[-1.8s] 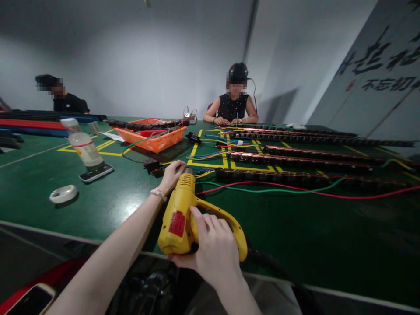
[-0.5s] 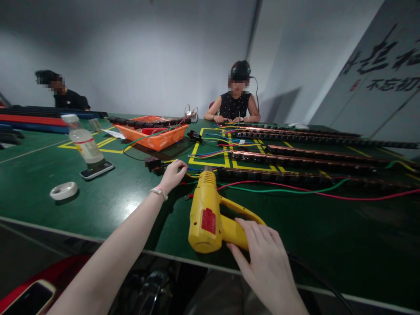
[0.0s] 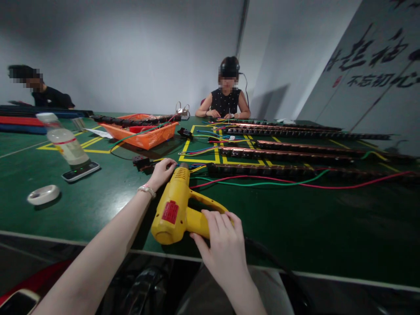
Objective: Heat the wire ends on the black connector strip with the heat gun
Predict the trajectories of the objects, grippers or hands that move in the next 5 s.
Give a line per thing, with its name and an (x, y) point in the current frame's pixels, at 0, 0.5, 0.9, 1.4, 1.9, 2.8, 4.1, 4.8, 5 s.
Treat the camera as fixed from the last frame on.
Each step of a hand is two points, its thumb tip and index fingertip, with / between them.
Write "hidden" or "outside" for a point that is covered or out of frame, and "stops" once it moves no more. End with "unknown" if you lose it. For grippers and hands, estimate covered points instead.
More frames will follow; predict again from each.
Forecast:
yellow heat gun: (175, 210) (169, 209) (173, 210) (201, 209) (202, 210) (164, 209) (191, 206) (167, 207) (171, 208)
right hand: (195, 231)/(201, 213) (187, 233)/(197, 212) (192, 235)/(202, 212) (223, 234)/(230, 214) (217, 235)/(226, 222) (178, 236)/(190, 216) (206, 231)/(212, 211) (180, 234)/(191, 211) (185, 234)/(195, 212)

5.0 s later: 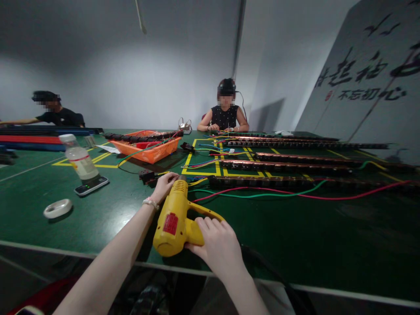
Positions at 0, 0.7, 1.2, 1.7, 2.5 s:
yellow heat gun: (174, 220) (179, 222) (179, 220) (199, 219) (179, 220)
right hand: (187, 247)/(196, 223) (193, 247)/(201, 223) (193, 247)/(202, 223) (214, 243)/(220, 223) (191, 247)/(202, 227)

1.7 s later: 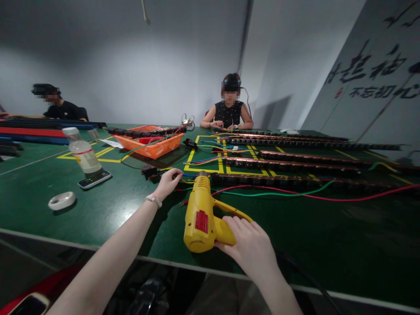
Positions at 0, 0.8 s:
yellow heat gun: (201, 216) (181, 216)
right hand: (217, 241)/(223, 221) (193, 243)/(205, 224)

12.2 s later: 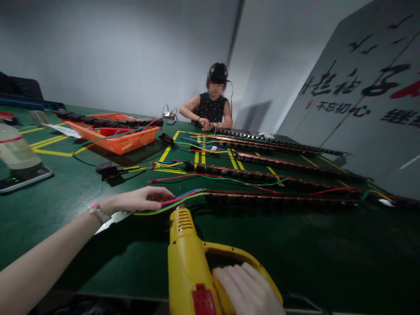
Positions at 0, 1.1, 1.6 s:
yellow heat gun: (190, 270) (210, 248) (200, 249)
left hand: (165, 201)/(173, 197) (152, 191)/(142, 195) (155, 186)/(146, 197)
right hand: (228, 312)/(214, 275) (232, 281)/(225, 240) (192, 298)/(212, 237)

